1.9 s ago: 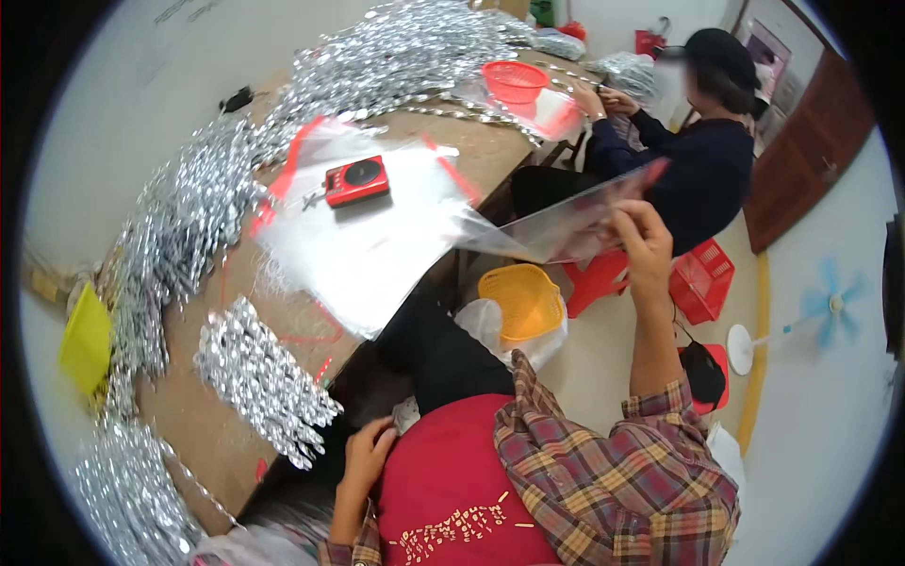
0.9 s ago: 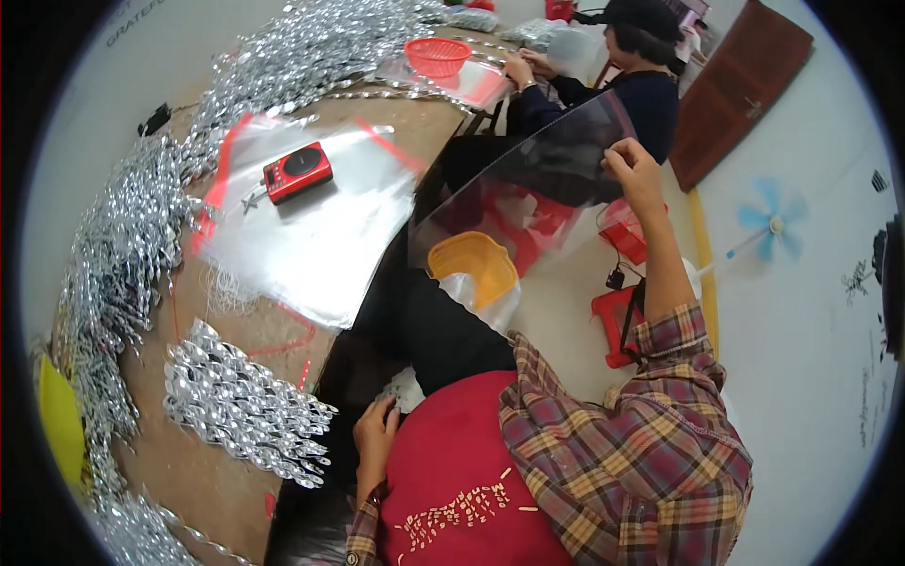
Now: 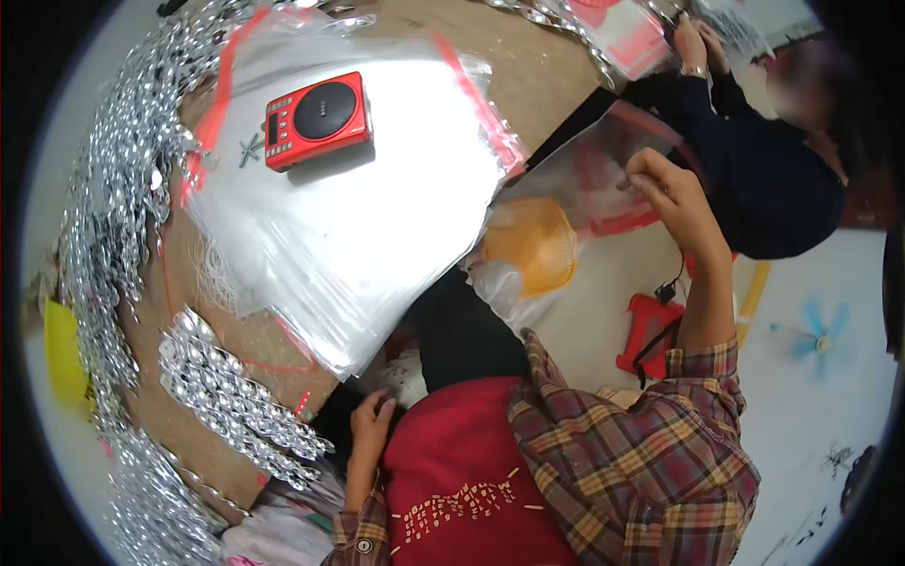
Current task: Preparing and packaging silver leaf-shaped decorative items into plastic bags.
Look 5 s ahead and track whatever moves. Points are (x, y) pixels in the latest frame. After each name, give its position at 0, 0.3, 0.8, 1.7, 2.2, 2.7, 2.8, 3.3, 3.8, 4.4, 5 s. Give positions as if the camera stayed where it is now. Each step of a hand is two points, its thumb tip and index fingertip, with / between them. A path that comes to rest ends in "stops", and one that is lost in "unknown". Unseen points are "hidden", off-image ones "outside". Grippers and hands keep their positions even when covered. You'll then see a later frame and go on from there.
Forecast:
clear plastic bag: (573, 198) (541, 245) (485, 474) (542, 473) (474, 477) (444, 509) (441, 513) (412, 532) (379, 484) (355, 486) (339, 492)
bunch of silver twisted strips: (238, 399) (238, 399) (238, 399) (238, 399) (238, 399) (238, 399) (238, 399) (238, 399) (238, 399) (230, 332) (246, 356)
left hand: (390, 399)/(387, 389) (457, 413)/(466, 387) outside (277, 504)/(274, 486) (356, 476)/(351, 473) (321, 493)/(319, 490) (315, 494)/(312, 491) (276, 493)/(276, 488) (240, 444)/(240, 437) (242, 447)/(240, 441) (245, 456)/(244, 451)
right hand: (635, 178)/(637, 178) (587, 203)/(588, 201) (664, 535)/(659, 519) (275, 379)/(292, 338) (377, 427)/(371, 422) (350, 437)/(342, 434) (345, 443)/(337, 440) (305, 447)/(300, 442) (259, 387)/(255, 381) (157, 286)/(167, 266) (155, 343)/(157, 321)

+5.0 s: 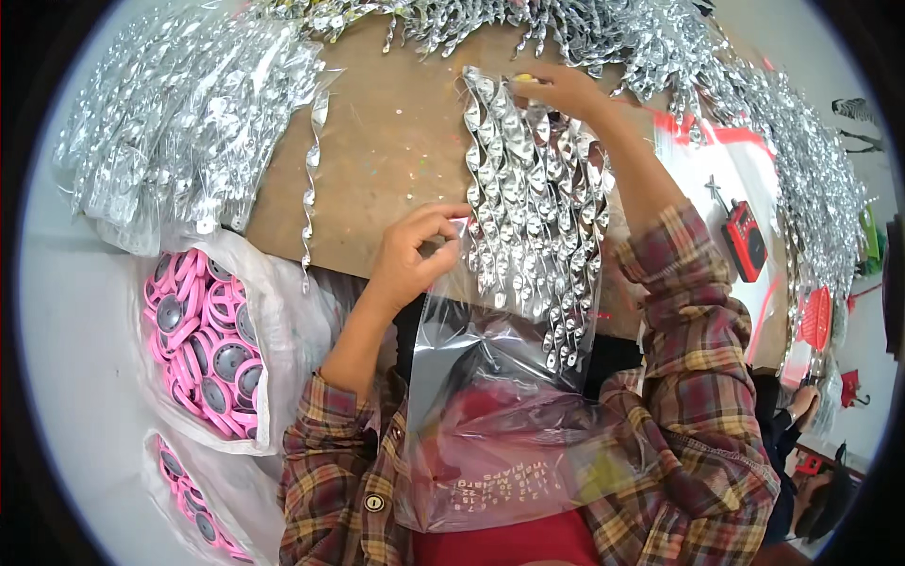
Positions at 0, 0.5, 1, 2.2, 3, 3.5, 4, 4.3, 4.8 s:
clear plastic bag: (509, 389) (484, 390) (484, 396) (454, 355) (456, 359) (479, 392) stops
bunch of silver twisted strips: (537, 209) (534, 245) (526, 254) (501, 268) (506, 265) (509, 261) (511, 269) (516, 269) (518, 272)
left hand: (452, 247)/(453, 243) (454, 249)/(450, 243) (445, 242)/(446, 236) (433, 220)/(438, 217) (435, 216)/(440, 210) (444, 235)/(443, 233) (439, 233)/(441, 225) (436, 227)/(435, 220) (441, 234)/(440, 235)
right hand: (519, 87)/(525, 84) (476, 91)/(478, 82) (532, 109)/(529, 109) (619, 184)/(609, 164) (559, 313)/(558, 308) (615, 211)/(612, 200) (624, 205)/(619, 186) (574, 277)/(562, 250) (580, 302)/(577, 291)

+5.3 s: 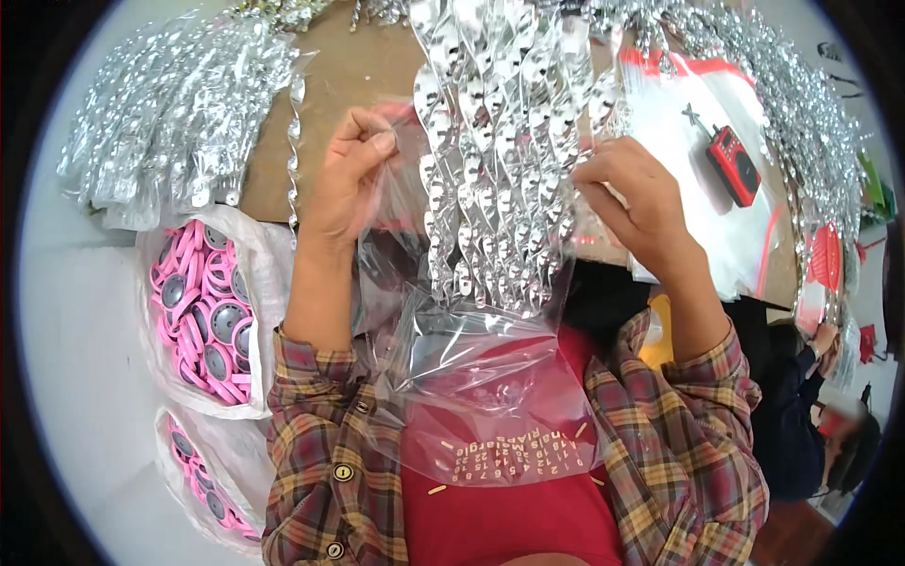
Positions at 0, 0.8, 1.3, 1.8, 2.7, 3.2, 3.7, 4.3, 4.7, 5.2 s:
clear plastic bag: (478, 311) outside outside outside (486, 158) (473, 169) (474, 170) (472, 187) (477, 175) (466, 186)
bunch of silver twisted strips: (498, 158) outside outside (407, 22) (461, 128) (461, 152) (465, 157) (466, 172) (472, 165) (454, 168)
red adhesive liner strip: hidden hidden hidden hidden (579, 229) (560, 226) (568, 215) (534, 246) (566, 231) (575, 236)
left hand: (386, 137)/(380, 133) outside outside unknown
right hand: (591, 184)/(587, 177) outside unknown

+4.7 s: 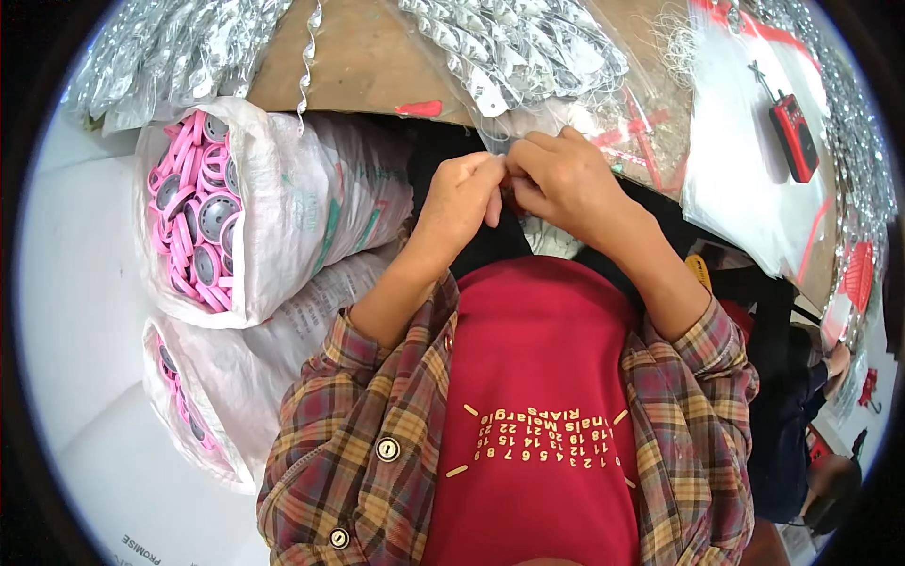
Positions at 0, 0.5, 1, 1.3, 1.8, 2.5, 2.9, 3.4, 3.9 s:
clear plastic bag: (523, 57) (508, 70) (501, 55) (487, 55) (485, 48) (479, 27) (481, 21) (481, 25) outside
bunch of silver twisted strips: (518, 45) (496, 50) (495, 43) (485, 48) (482, 43) (478, 25) (481, 18) (480, 22) outside
red adhesive liner strip: (622, 134) (631, 145) (640, 154) (645, 160) (614, 85) (614, 75) (629, 106) (635, 105) (553, 122)
left hand: (502, 158)/(510, 188) (424, 178)/(426, 175) (473, 142)/(505, 114) (452, 140)/(474, 112) (429, 131)/(444, 111) (407, 90)/(401, 83) (398, 84)/(386, 76) (373, 87)/(361, 74) (468, 114)/(463, 64)
right hand: (520, 177)/(522, 170) (851, 257)/(850, 245) (700, 150)/(716, 110) (593, 180)/(603, 102) (588, 111)/(577, 110) (571, 86)/(573, 55) (574, 83)/(573, 38) (590, 86)/(577, 39) (492, 134)/(484, 75)

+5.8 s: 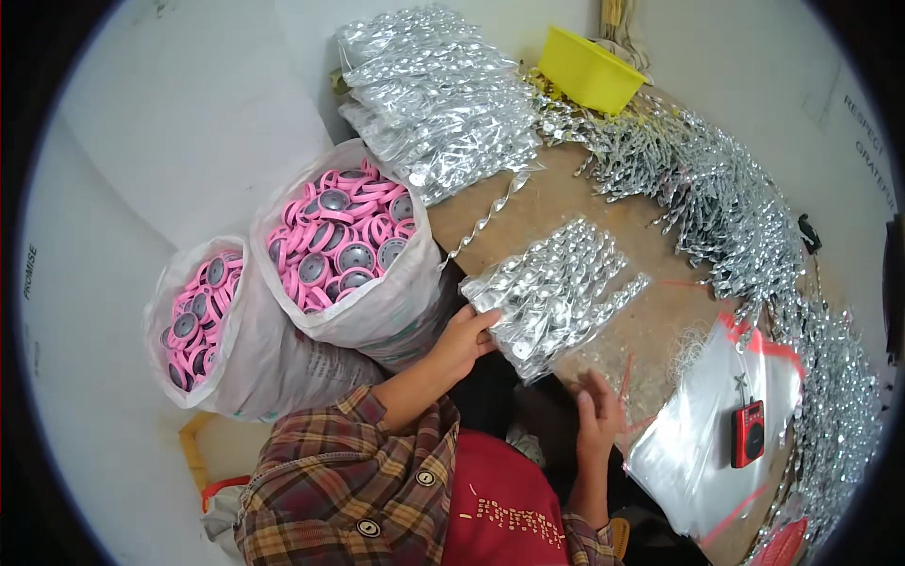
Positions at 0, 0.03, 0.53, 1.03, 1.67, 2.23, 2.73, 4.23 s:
clear plastic bag: (554, 294) (554, 298) (616, 356) (592, 352) (495, 107) (439, 87) (445, 85) (445, 120)
bunch of silver twisted strips: (554, 291) (554, 295) (616, 356) (592, 352) (495, 107) (439, 87) (445, 85) (445, 120)
single silver twisted strip: (485, 219) (485, 219) (485, 219) (485, 219) (485, 219) (485, 219) (485, 219) (604, 370)
left hand: (498, 309)/(500, 301) (495, 312)/(497, 301) (509, 338)/(520, 291) (499, 401)/(538, 377) (406, 96)/(426, 99) (392, 43)/(369, 16) (414, 82)/(419, 46) (585, 400)/(596, 381)
right hand: (581, 396)/(589, 372) (589, 393)/(601, 368) (672, 400)/(663, 371) (667, 362)/(667, 343) (668, 382)/(670, 334) (648, 399)/(643, 384) (626, 405)/(622, 392) (696, 456)/(664, 483)

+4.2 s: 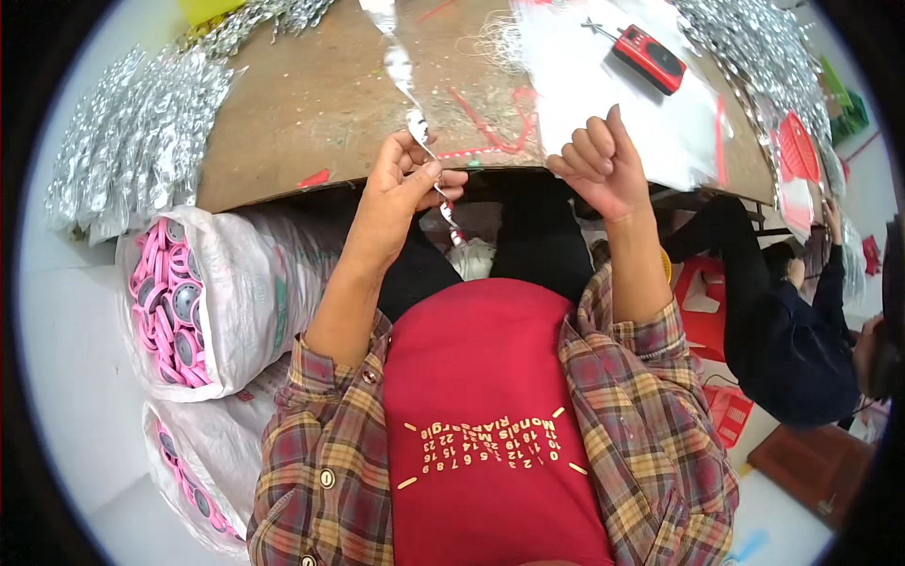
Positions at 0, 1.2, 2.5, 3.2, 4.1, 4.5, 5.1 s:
single silver twisted strip: (414, 120) (383, 107) (411, 127) (298, 123) (274, 123) (276, 115) (271, 130)
left hand: (441, 163)/(437, 141) (389, 161)/(395, 135) (382, 195)/(384, 164) (288, 175)/(283, 155) (270, 159)/(262, 152) (281, 161)/(270, 144) (362, 160)/(354, 133)
right hand: (617, 106)/(616, 156) (534, 140)/(540, 113) (461, 65)/(443, 69) (495, 49)/(483, 45) (472, 122)/(461, 121) (469, 72)/(462, 66) outside

